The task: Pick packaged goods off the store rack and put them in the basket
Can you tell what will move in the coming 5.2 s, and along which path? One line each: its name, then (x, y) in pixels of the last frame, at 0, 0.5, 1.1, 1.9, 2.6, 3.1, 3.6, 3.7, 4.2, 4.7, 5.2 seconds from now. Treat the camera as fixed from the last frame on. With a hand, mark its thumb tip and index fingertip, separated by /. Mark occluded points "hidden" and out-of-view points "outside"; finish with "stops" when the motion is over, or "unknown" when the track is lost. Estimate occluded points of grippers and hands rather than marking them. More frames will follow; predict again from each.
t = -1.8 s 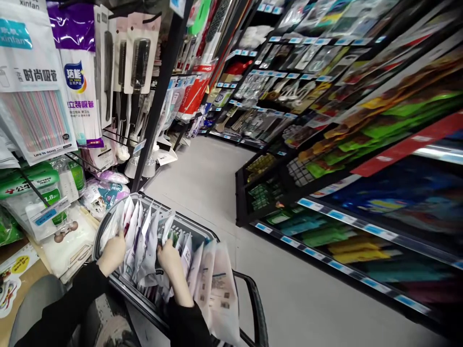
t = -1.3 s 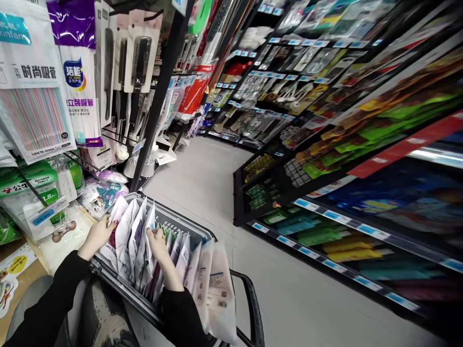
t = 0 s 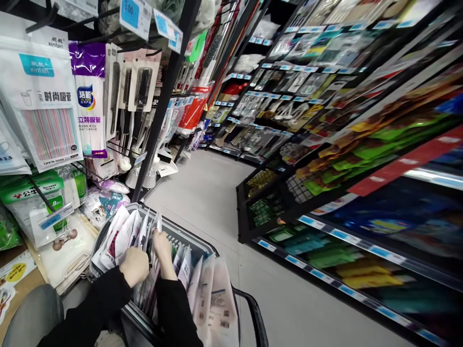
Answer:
left hand: (147, 264)/(144, 264) (131, 276)/(135, 272) (145, 253)/(139, 246) (133, 249)/(135, 242) (141, 261)/(143, 251) (125, 260)/(130, 256) (126, 270)/(129, 276) (128, 270)/(131, 277) (122, 267)/(125, 270) (128, 276)/(131, 285) (126, 241)/(120, 236)
right hand: (157, 230)/(157, 236) (152, 245)/(151, 246) (152, 255)/(156, 254) (149, 247)/(154, 245) (150, 248)/(153, 251) (134, 234)/(134, 240) (136, 239)/(136, 244) (133, 238)/(134, 243) (135, 255)/(132, 257) (140, 248)/(139, 254) (135, 270)/(136, 269)

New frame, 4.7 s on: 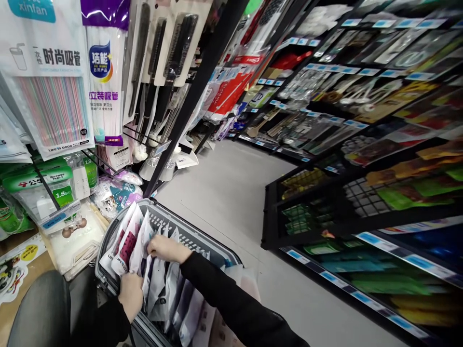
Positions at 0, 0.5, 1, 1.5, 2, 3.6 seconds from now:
left hand: (137, 280)/(140, 288) (137, 243)/(131, 236) (139, 254)/(138, 251) (141, 265)/(140, 264) (117, 263)/(121, 266) (109, 260)/(110, 259)
right hand: (152, 250)/(151, 257) (145, 273)/(146, 272) (138, 271)/(144, 273) (138, 275)/(143, 276) (130, 241)/(133, 243) (123, 231)/(123, 233)

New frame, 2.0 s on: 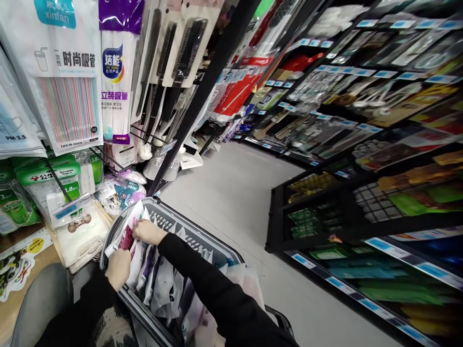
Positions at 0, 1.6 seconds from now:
left hand: (122, 256)/(126, 259) (114, 253)/(115, 252)
right hand: (134, 236)/(137, 238) (128, 227)/(128, 228)

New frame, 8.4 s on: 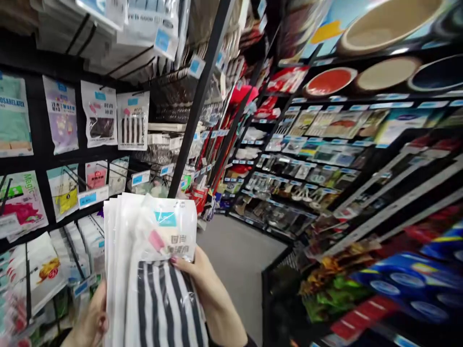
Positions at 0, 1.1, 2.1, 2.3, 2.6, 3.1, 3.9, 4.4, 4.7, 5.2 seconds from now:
stack of striped bath towel packets: (122, 275) outside outside outside outside outside outside outside outside outside
black striped bath towel packet: (166, 275) outside outside (112, 338) outside hidden hidden hidden hidden hidden
brown striped bath towel packet: hidden outside outside outside outside outside hidden hidden hidden (148, 304)
left hand: (110, 298)/(114, 271) outside outside outside outside outside outside outside outside outside
right hand: (173, 254)/(171, 234) (142, 320)/(138, 305) (119, 294)/(115, 292) (127, 277)/(126, 281) (103, 307)/(102, 307) outside unknown

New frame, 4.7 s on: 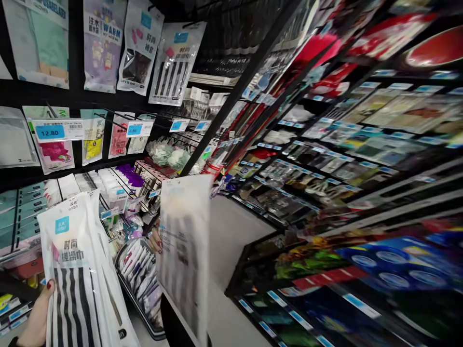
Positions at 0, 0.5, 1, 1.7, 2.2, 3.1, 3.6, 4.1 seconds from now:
stack of striped bath towel packets: (90, 280) (82, 280) (100, 278) (102, 276) (99, 284) (87, 285) stops
brown striped bath towel packet: hidden (177, 223) (127, 236) hidden hidden hidden hidden hidden
black striped bath towel packet: (74, 280) (72, 284) (91, 289) (98, 289) (92, 291) hidden hidden hidden
left hand: (64, 284)/(58, 271) (57, 282)/(56, 271) (68, 282)/(66, 270) (71, 290)/(75, 273) (70, 288)/(69, 283) (68, 282)/(63, 272) (66, 286)/(61, 273) (65, 286)/(61, 272)

